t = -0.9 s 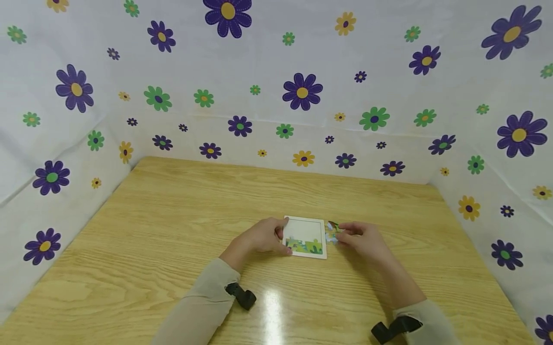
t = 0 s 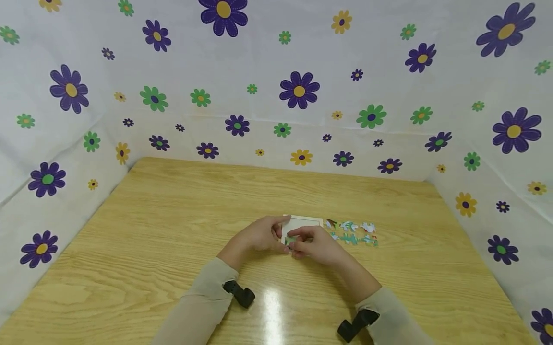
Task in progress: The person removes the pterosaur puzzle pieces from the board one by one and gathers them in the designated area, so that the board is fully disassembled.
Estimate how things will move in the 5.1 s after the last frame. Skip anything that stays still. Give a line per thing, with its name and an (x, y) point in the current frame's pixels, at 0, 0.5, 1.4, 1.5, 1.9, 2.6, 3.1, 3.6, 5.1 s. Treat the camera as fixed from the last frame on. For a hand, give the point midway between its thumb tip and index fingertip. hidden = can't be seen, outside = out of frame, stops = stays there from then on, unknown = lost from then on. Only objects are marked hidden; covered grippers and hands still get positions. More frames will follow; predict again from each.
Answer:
green corner puzzle piece with dark patch: (290, 241) (292, 240) (327, 244) (331, 245) (332, 249) (331, 250) hidden hidden (333, 252)
green edge puzzle piece: (303, 245) (303, 245) (303, 245) (303, 245) (303, 245) (303, 245) (303, 245) (302, 244) (351, 248)
right hand: (290, 238) (293, 237) (327, 236) (331, 239) (334, 243) (334, 245) (305, 242) (306, 243) (351, 244)

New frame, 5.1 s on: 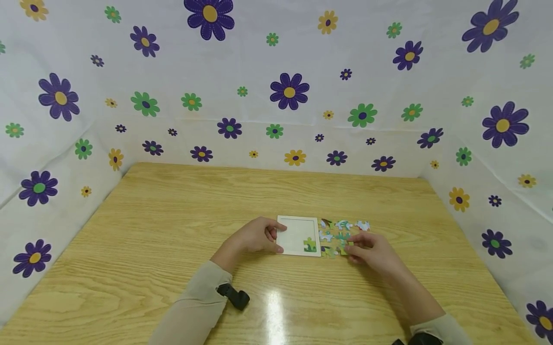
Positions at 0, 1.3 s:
right hand: (345, 243) (307, 241)

